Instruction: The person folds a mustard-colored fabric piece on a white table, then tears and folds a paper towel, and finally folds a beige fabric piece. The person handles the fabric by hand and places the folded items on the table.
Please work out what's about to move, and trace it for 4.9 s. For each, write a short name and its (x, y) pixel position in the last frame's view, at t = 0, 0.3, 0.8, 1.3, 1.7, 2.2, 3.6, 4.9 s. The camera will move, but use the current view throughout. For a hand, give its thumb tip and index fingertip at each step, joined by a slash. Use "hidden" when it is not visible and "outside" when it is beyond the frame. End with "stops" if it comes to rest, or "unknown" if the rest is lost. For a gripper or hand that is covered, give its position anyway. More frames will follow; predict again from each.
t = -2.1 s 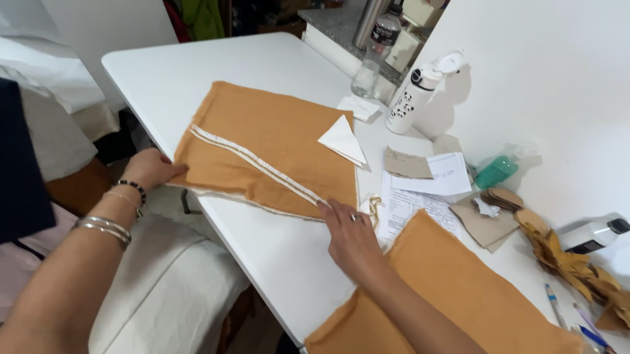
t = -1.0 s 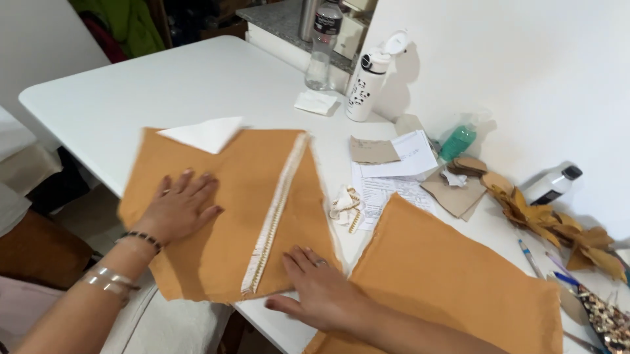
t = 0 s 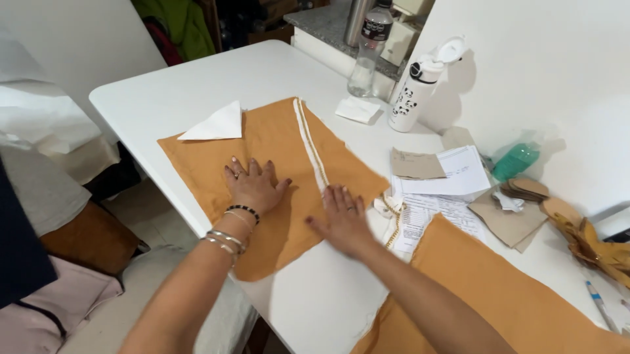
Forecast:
mustard fabric with white and gold trim: (271, 177) (278, 182) (278, 174) (274, 151) (274, 166) (278, 179) stops
plain mustard fabric with beige backing: (477, 300) (477, 300) (477, 300) (477, 300) (477, 300) (477, 300) outside (284, 178)
white and gray remote control: hidden hidden hidden hidden (182, 268) (256, 263) (351, 255) (351, 255)
left hand: (287, 178)/(267, 163) (288, 235)/(270, 203) (249, 205)/(239, 204) (265, 198)/(245, 183) (163, 309)/(181, 269) (249, 306)/(252, 267) (428, 298)/(437, 264) (231, 118)/(224, 105)
right hand: (307, 218)/(326, 189) (329, 211)/(340, 180) (247, 244)/(241, 182) (271, 168)/(255, 169) (244, 218)/(232, 209) outside outside (357, 176)/(369, 162)

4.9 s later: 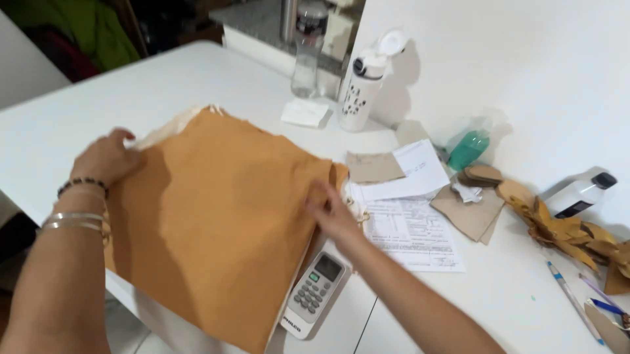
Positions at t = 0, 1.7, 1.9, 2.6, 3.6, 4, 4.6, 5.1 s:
plain mustard fabric with beige backing: (217, 221) (368, 328) outside outside outside outside outside outside
right hand: (305, 201)/(317, 180) outside outside outside outside outside outside outside

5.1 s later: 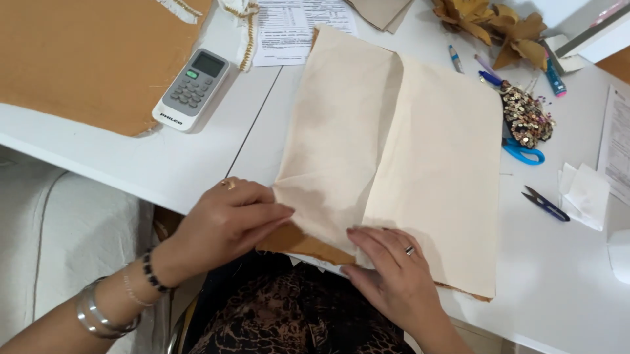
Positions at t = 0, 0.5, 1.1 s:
left hand: (286, 222)/(289, 213) (279, 257)/(289, 251) (280, 257)/(277, 212)
right hand: (346, 265)/(353, 236) (406, 256)/(389, 234) (472, 272)/(445, 255)

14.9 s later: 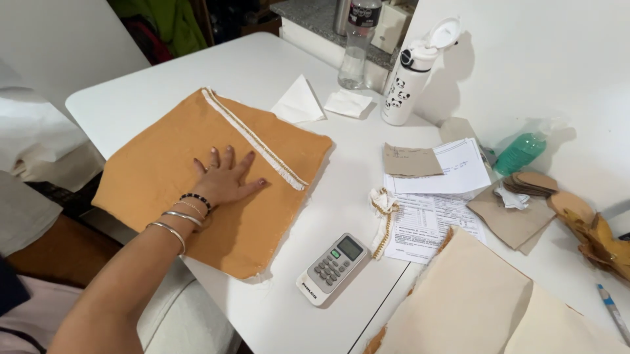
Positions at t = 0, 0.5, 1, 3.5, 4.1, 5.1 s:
mustard fabric with white and gold trim: (215, 179) (219, 177) (359, 245) stops
plain mustard fabric with beige backing: (482, 315) (482, 315) outside outside outside outside
left hand: (268, 181)/(252, 155) (276, 180)/(263, 155) outside outside outside outside

